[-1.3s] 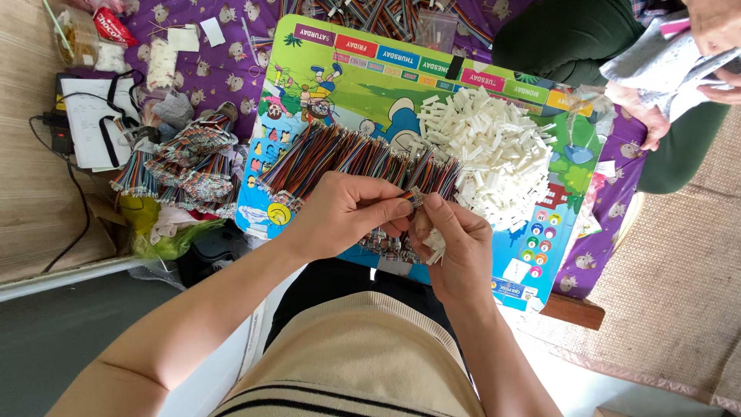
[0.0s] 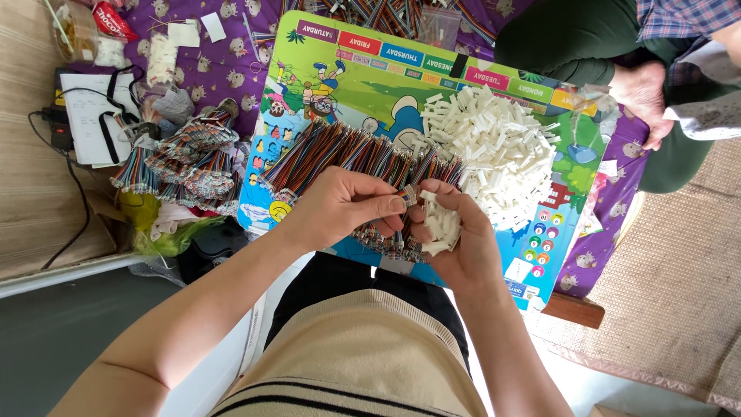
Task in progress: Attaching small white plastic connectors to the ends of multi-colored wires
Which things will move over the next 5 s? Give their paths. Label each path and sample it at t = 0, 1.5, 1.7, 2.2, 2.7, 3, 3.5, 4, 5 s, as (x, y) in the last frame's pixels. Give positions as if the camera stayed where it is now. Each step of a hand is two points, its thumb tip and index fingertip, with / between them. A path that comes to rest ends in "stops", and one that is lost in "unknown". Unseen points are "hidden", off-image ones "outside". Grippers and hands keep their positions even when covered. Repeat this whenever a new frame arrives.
multi-colored ribbon wire: (396, 204) (388, 226) (384, 224) (359, 219) (355, 225) (357, 223) (359, 223) (374, 217) (390, 196)
handful of white plastic connectors: (439, 225) (452, 240) (447, 230) (457, 240) (460, 244) (460, 243) (453, 233) (457, 226) (449, 225)
left hand: (404, 206)/(406, 218) (414, 225)/(416, 234) (412, 229)/(413, 237) (407, 228)/(407, 232) (405, 231)/(408, 234) (406, 229)/(406, 232) (402, 232)/(404, 234) (409, 223)/(411, 236) (409, 213)/(394, 225)
right hand: (440, 200)/(423, 184) (425, 215)/(421, 205) (422, 219)/(417, 201) (427, 225)/(420, 210) (430, 230)/(425, 214) (428, 229)/(425, 213) (419, 230)/(420, 219) (423, 221)/(424, 213) (416, 207)/(420, 205)

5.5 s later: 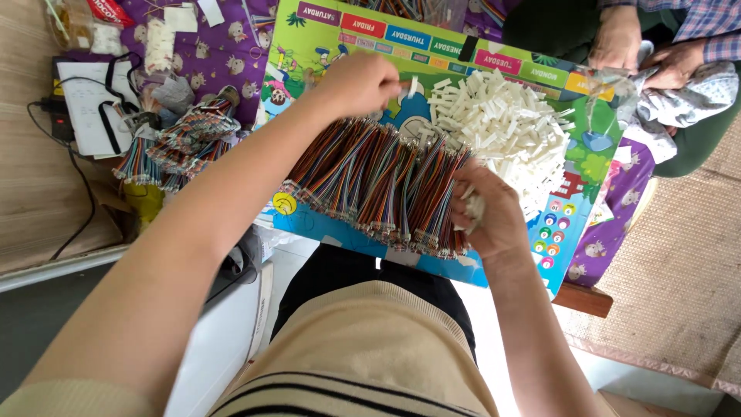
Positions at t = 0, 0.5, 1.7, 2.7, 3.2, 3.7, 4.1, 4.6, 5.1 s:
multi-colored ribbon wire: hidden hidden (407, 192) (424, 179) (414, 195) (394, 246) (388, 243) (382, 248) (381, 244)
handful of white plastic connectors: (474, 210) (482, 232) (430, 248) (439, 273) (445, 262) (466, 245) (465, 243) (459, 246) (463, 249)
left hand: (396, 86)/(386, 101) (388, 241)/(410, 203) (399, 201)/(389, 217) (440, 198)/(448, 200) (442, 152)/(450, 166) (440, 231)/(437, 239) (431, 229)/(433, 228) (431, 238)/(429, 243) (423, 230)/(427, 229)
right hand: (468, 166)/(458, 177) (471, 189)/(455, 199) (412, 216)/(397, 227) (413, 247)/(419, 269) (409, 257)/(406, 277) (455, 190)/(443, 219) (455, 192)/(440, 216) (442, 193)/(431, 214) (455, 198)/(444, 228)

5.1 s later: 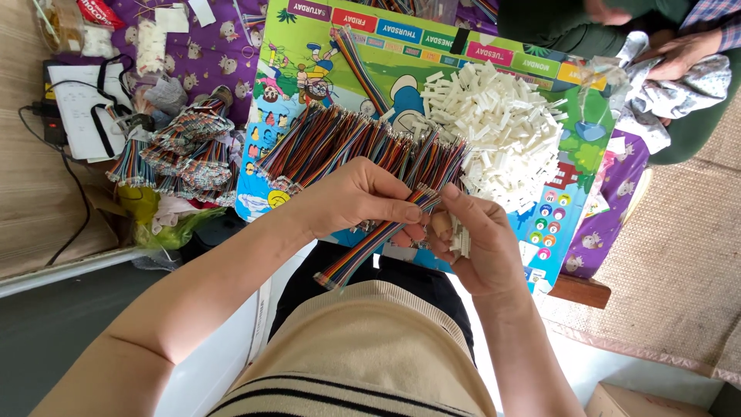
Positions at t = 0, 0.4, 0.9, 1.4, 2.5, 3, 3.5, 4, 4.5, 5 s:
multi-colored ribbon wire: (377, 236) (377, 238) (372, 239) (369, 230) (375, 210) (359, 205) (354, 204) (354, 204) (353, 205) (345, 205)
handful of white plastic connectors: (460, 240) (459, 238) (457, 241) (447, 234) (463, 223) (476, 229) (472, 227) (468, 226) (464, 228) (460, 228)
left hand: (419, 221)/(423, 220) (419, 222)/(425, 223) (417, 226)/(420, 227) (423, 209)/(421, 215) (428, 206)/(427, 210) (417, 219)/(418, 220) (411, 219)/(411, 221) (407, 219)/(411, 225) (406, 222)/(403, 228) (400, 220)/(395, 228)
right hand: (451, 189)/(440, 220) (448, 189)/(437, 220) (456, 188)/(431, 217) (449, 178)/(423, 194) (434, 206)/(429, 192) (444, 216)/(436, 198) (436, 217)/(431, 199) (436, 219)/(430, 202) (431, 223)/(427, 208) (427, 217)/(422, 203)

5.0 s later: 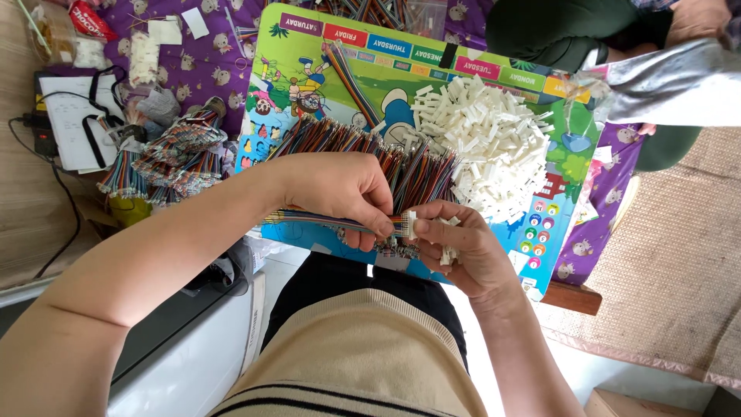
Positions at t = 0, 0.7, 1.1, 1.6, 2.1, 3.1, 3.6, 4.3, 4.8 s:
multi-colored ribbon wire: (336, 220) (335, 222) (333, 228) (331, 232) (334, 235) (369, 217) (365, 207) (340, 82) (340, 82)
handful of white plastic connectors: (449, 241) (447, 245) (445, 249) (439, 252) (433, 247) (437, 236) (429, 228) (495, 204) (485, 231)
left hand: (389, 234)/(385, 242) (387, 240)/(387, 245) (388, 246)/(388, 251) (384, 247)/(383, 252) (386, 243)/(389, 250) (400, 226)/(382, 247) (390, 217)/(379, 229) (422, 233)/(420, 209) (420, 216)/(413, 224)
right hand: (417, 230)/(411, 216) (412, 239)/(410, 225) (411, 248)/(408, 233) (406, 246)/(405, 233) (401, 242)/(404, 231) (405, 224)/(409, 216) (399, 213)/(399, 208) (521, 181)/(504, 172) (477, 192)/(466, 195)

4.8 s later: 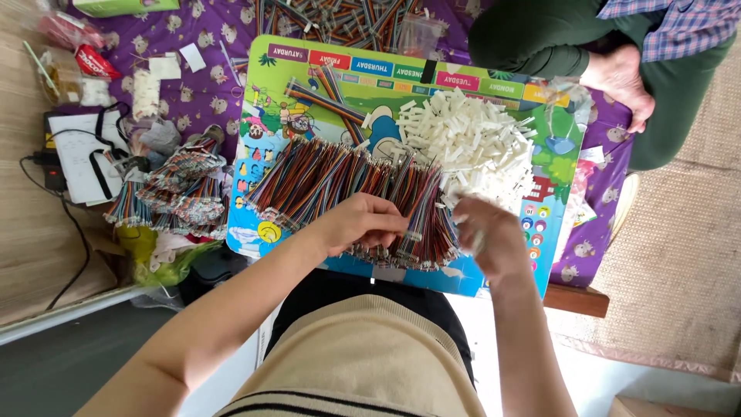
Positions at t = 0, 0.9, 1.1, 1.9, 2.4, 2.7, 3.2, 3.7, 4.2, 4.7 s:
multi-colored ribbon wire: (419, 208) (405, 199) (423, 189) (383, 262) (365, 263) (364, 262) (358, 258) stops
handful of white plastic connectors: (475, 237) (443, 261) (455, 254) (458, 249) (431, 254) stops
left hand: (408, 226)/(402, 234) (414, 186)/(429, 188) (437, 226)/(444, 223) (429, 242)/(429, 251) (403, 246)/(406, 250) (403, 246)/(405, 247) (402, 238)/(401, 237) stops
right hand: (464, 199)/(453, 204) (410, 252)/(419, 269) (418, 249)/(425, 261) (432, 205)/(426, 219) (413, 203)/(407, 222) (415, 208)/(410, 226) (407, 201)/(401, 216) (417, 199)/(412, 231) (423, 200)/(404, 224) (418, 204)/(412, 231)

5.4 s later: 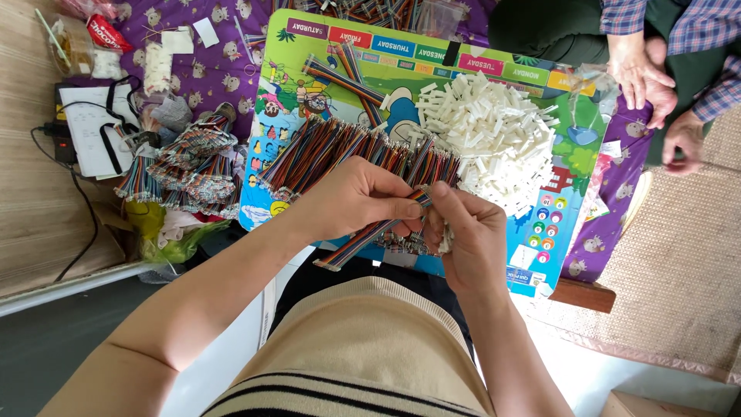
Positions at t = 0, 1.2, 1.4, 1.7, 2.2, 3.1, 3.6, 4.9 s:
multi-colored ribbon wire: (373, 231) (386, 223) (394, 208) (390, 222) (375, 224) (349, 226) (341, 228) (333, 234)
handful of white plastic connectors: (445, 239) (501, 179) (475, 204) (461, 217) (448, 231) (463, 237) (456, 233) (444, 234)
left hand: (421, 213)/(422, 216) (428, 205)/(430, 209) (436, 192)/(438, 196) (432, 216)/(436, 218) (417, 219)/(420, 223) (402, 235)/(407, 232) (397, 240)/(403, 238) (387, 245)/(395, 247)
right hand: (439, 185)/(424, 205) (514, 142)/(499, 137) (470, 183)/(457, 170) (444, 196)/(434, 188) (427, 209)/(415, 191) (430, 231)/(424, 212) (423, 231)/(420, 214) (412, 243)/(411, 226)

